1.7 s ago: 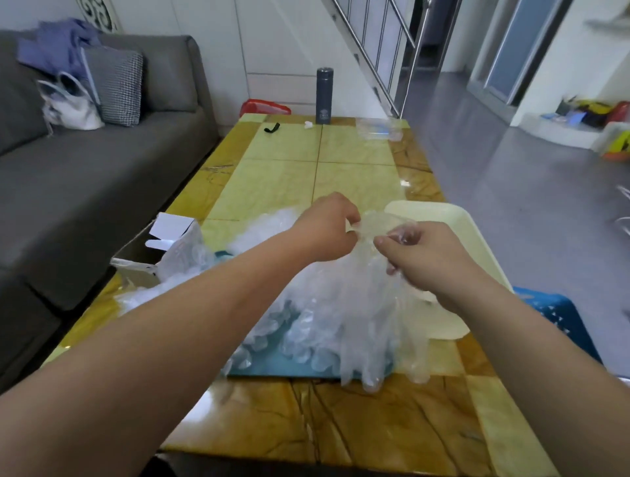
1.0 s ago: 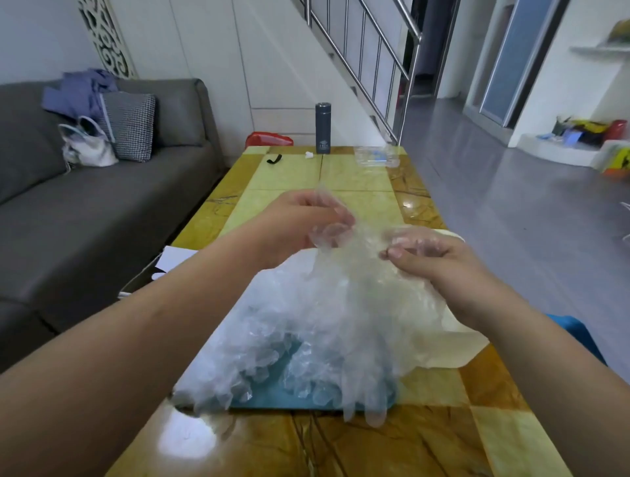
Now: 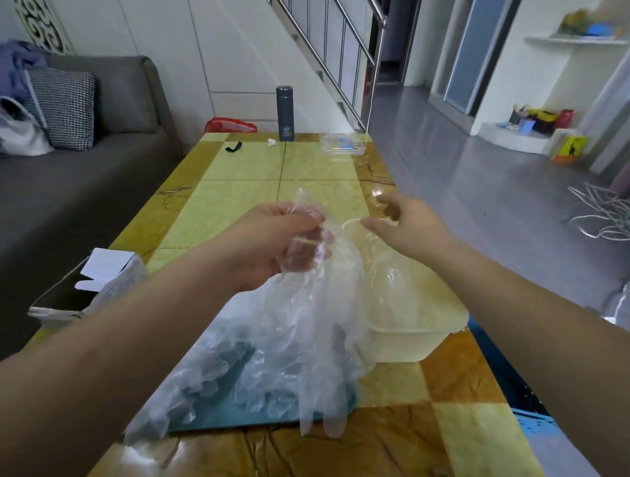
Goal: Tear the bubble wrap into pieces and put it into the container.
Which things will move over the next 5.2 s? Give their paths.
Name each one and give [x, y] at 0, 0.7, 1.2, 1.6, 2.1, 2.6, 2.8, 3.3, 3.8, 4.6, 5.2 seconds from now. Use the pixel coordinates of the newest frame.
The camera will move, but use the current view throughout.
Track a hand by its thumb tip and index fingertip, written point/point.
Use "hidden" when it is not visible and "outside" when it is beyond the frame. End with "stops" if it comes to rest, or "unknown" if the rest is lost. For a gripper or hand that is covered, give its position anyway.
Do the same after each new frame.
clear plastic glove: [323, 280] [403, 264] [391, 283] hidden hidden hidden hidden hidden hidden hidden hidden
clear plastic glove: hidden hidden hidden hidden [284, 300] [293, 319] [293, 315] [309, 288] [320, 301] [385, 263] hidden
clear plastic glove: hidden hidden hidden hidden hidden hidden hidden [222, 283] [195, 328] [270, 311] [356, 270]
left hand: [321, 221]/[324, 221] [356, 229]/[351, 214] [344, 213]/[340, 196] [334, 314]/[340, 273] [254, 233]/[265, 241] [255, 266]/[247, 269] [240, 264]/[240, 269] [198, 217]/[183, 219] [211, 231]/[213, 240] [270, 240]/[270, 248] [343, 207]/[344, 208]
right hand: [361, 218]/[378, 203] [442, 250]/[427, 220] [361, 289]/[356, 261] [351, 271]/[360, 253] [294, 274]/[311, 227] [315, 260]/[306, 266] [314, 259]/[310, 264] [325, 236]/[323, 234] [323, 245]/[340, 234] [396, 188]/[397, 203] [397, 230]/[389, 213]

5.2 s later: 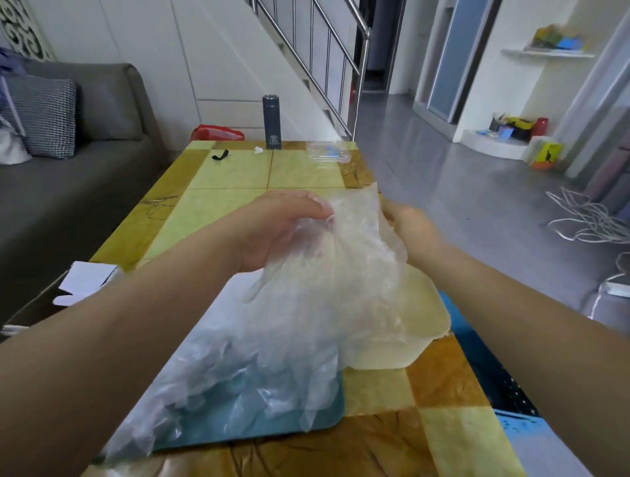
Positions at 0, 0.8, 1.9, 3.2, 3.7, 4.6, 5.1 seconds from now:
clear plastic glove: [340, 280] [376, 291] hidden hidden hidden hidden hidden
clear plastic glove: hidden hidden [267, 308] [232, 339] [221, 388] [286, 402] [403, 439]
left hand: [327, 218]/[327, 220] [380, 251]/[361, 248] [249, 277]/[245, 293] [184, 285]/[206, 295] [203, 323]/[207, 329] [231, 348]/[230, 345] [286, 351]/[300, 334]
right hand: [381, 238]/[373, 222] [379, 291]/[361, 283] [300, 281]/[290, 264] [239, 319]/[230, 329] [238, 328]/[230, 334] [268, 326]/[267, 330] [338, 355]/[343, 370]

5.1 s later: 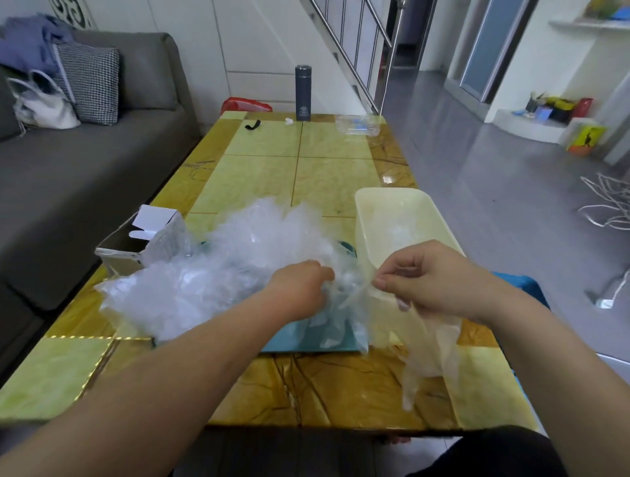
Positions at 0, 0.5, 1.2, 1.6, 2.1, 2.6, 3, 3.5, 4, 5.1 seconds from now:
clear plastic glove: [425, 339] [375, 309] [337, 303] [391, 274] [398, 244] hidden hidden hidden hidden hidden
clear plastic glove: [335, 305] [312, 262] [306, 260] [328, 246] [311, 218] [404, 226] [406, 237] hidden hidden hidden
clear plastic glove: hidden hidden hidden hidden hidden hidden hidden hidden [309, 241] [310, 260]
left hand: [320, 289]/[332, 277] [288, 254]/[295, 249] [275, 266]/[293, 240] [319, 217]/[321, 219] [296, 181]/[300, 186] [392, 189]/[391, 184] [404, 202]/[398, 197] [324, 261]/[323, 241] [304, 200]/[311, 206] [263, 233]/[267, 240]
right hand: [374, 277]/[377, 288] [341, 245]/[338, 247] [331, 235]/[325, 237] [372, 199]/[370, 203] [392, 197]/[396, 205] [444, 185]/[445, 161] [406, 238]/[396, 227] [376, 250]/[370, 237] [333, 231]/[338, 198] [313, 244]/[308, 252]

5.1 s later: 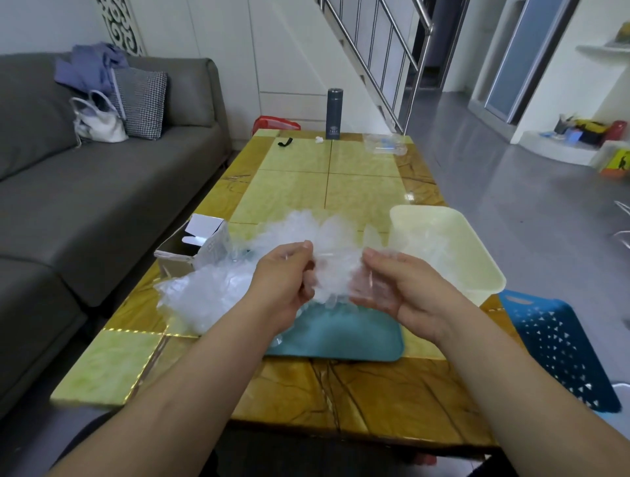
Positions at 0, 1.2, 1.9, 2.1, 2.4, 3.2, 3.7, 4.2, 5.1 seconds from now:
clear plastic glove: [354, 270] [360, 360] [353, 334] [360, 331] [370, 307] [377, 325] [368, 303] [449, 255] hidden
clear plastic glove: hidden hidden [337, 250] [343, 229] [336, 241] [331, 265] [311, 251] [378, 253] [431, 256]
left hand: [311, 244]/[313, 250] [323, 265]/[323, 270] [327, 237]/[323, 240] [325, 205]/[313, 214] [322, 209]/[305, 226] [333, 271]/[319, 260] [288, 204]/[288, 206] [394, 205]/[389, 206] [445, 228]/[441, 222]
right hand: [360, 255]/[353, 263] [345, 306]/[355, 308] [359, 276]/[349, 277] [359, 276]/[353, 284] [358, 263]/[349, 265] [371, 263]/[364, 275] [372, 245]/[368, 253] [440, 204]/[451, 217] [436, 260]/[420, 249]

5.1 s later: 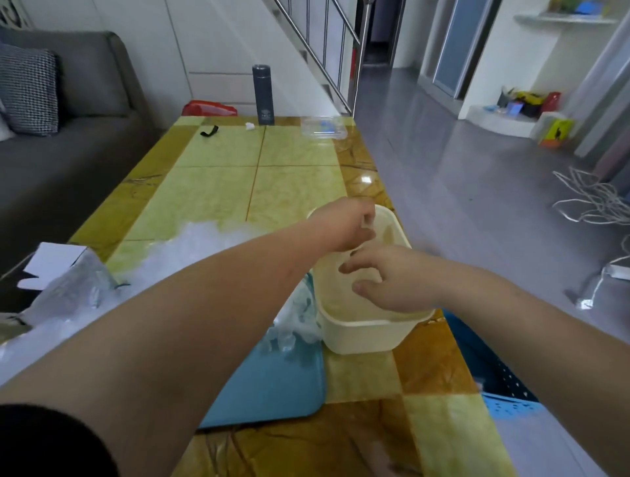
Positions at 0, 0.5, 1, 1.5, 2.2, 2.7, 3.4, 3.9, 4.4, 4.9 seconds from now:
clear plastic glove: hidden hidden [237, 273] [211, 269] [230, 332] [204, 319] [158, 365] [170, 421] [232, 409] [223, 382]
clear plastic glove: hidden hidden hidden hidden hidden hidden hidden hidden [243, 283] [204, 268]
left hand: [372, 231]/[368, 223] [273, 288]/[270, 268] [211, 246]/[212, 248] [186, 284]/[197, 296] [199, 292]/[203, 262] [139, 298]/[147, 296] [155, 330]/[166, 327] [192, 366]/[202, 355] [229, 284]/[235, 267] [158, 229]/[168, 229]
right hand: [353, 280]/[337, 264] [335, 265]/[327, 259] [226, 313]/[252, 233] [241, 285]/[241, 282] [204, 325]/[250, 326] [235, 293]/[252, 269] [189, 285]/[220, 278] [189, 358]/[199, 333] [240, 337]/[243, 339] [236, 317]/[236, 320]

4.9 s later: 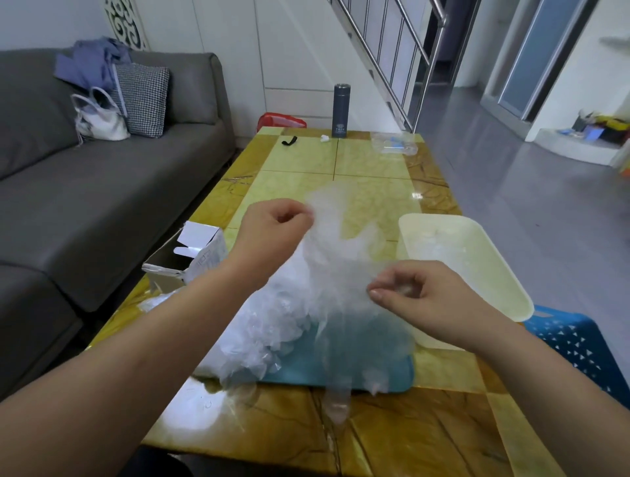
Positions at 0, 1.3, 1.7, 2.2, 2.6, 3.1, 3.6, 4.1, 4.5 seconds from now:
clear plastic glove: [359, 339] [365, 269] [470, 247] hidden hidden hidden hidden hidden hidden
clear plastic glove: [337, 251] [282, 224] [383, 260] [444, 234] [461, 272] [440, 270] hidden hidden hidden
clear plastic glove: hidden hidden hidden hidden hidden hidden [373, 348] [358, 298] [365, 310]
left hand: [305, 217]/[315, 217] [279, 176]/[278, 177] [374, 208]/[373, 210] [432, 179]/[433, 180] [443, 229]/[449, 223] [418, 216]/[418, 206] [371, 335]/[359, 327] [320, 272]/[322, 280] [338, 291]/[349, 284]
right hand: [370, 290]/[371, 293] [360, 216]/[363, 221] [476, 207]/[480, 221] [441, 256]/[444, 254] [539, 218]/[532, 202] [420, 284]/[411, 269] [374, 260]/[363, 255] [394, 259]/[391, 255] [372, 276]/[377, 259]

